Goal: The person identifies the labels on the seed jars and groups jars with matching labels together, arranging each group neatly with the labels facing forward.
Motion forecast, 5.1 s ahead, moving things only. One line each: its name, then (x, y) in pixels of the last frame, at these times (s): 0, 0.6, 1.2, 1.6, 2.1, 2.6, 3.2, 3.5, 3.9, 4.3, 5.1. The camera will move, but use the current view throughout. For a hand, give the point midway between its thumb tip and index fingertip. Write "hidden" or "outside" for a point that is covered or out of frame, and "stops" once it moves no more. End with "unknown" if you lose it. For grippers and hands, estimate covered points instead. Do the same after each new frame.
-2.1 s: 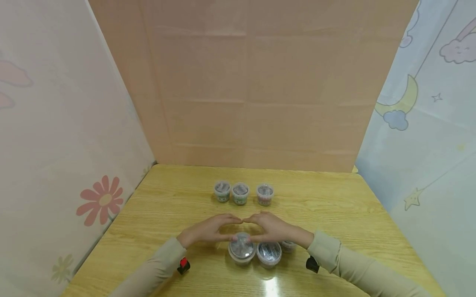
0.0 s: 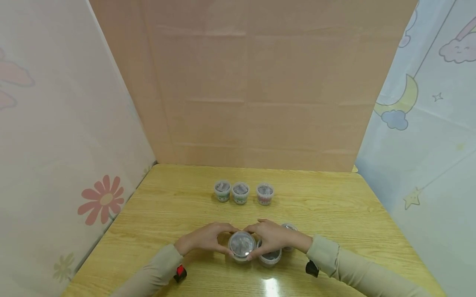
seed jar with yellow-green picture label: (242, 246) (241, 242) (241, 238) (242, 236) (242, 232) (243, 227) (243, 226) (243, 225) stops
left hand: (240, 248) (240, 243) (239, 239) (240, 236) (241, 231) (241, 225) (241, 223) (241, 221) stops
right hand: (247, 248) (246, 245) (246, 240) (247, 238) (249, 233) (250, 228) (251, 225) (252, 222) (253, 220) stops

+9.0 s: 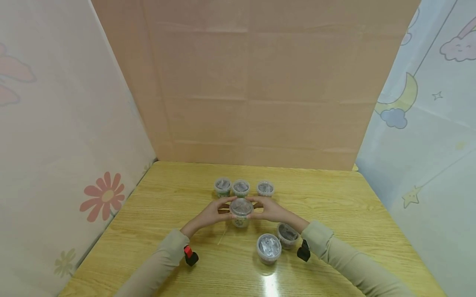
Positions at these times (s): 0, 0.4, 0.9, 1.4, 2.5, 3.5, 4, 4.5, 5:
right hand: (249, 210) (249, 210) (249, 210) (248, 210) (248, 211) (253, 211) (254, 210) (257, 212) (259, 211)

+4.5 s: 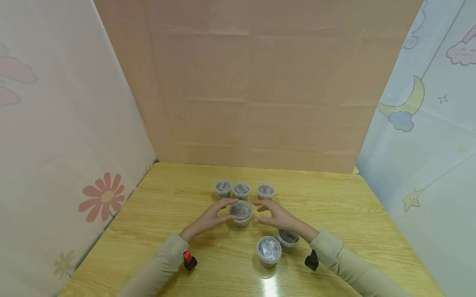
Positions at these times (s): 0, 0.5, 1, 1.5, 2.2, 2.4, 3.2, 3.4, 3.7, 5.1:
left hand: (239, 211) (241, 213) (244, 213) (244, 215) (246, 217) (248, 218) (252, 223) (253, 224) (254, 228) (259, 238)
right hand: (257, 213) (259, 213) (259, 215) (260, 216) (261, 217) (261, 217) (264, 221) (264, 222) (265, 223) (268, 233)

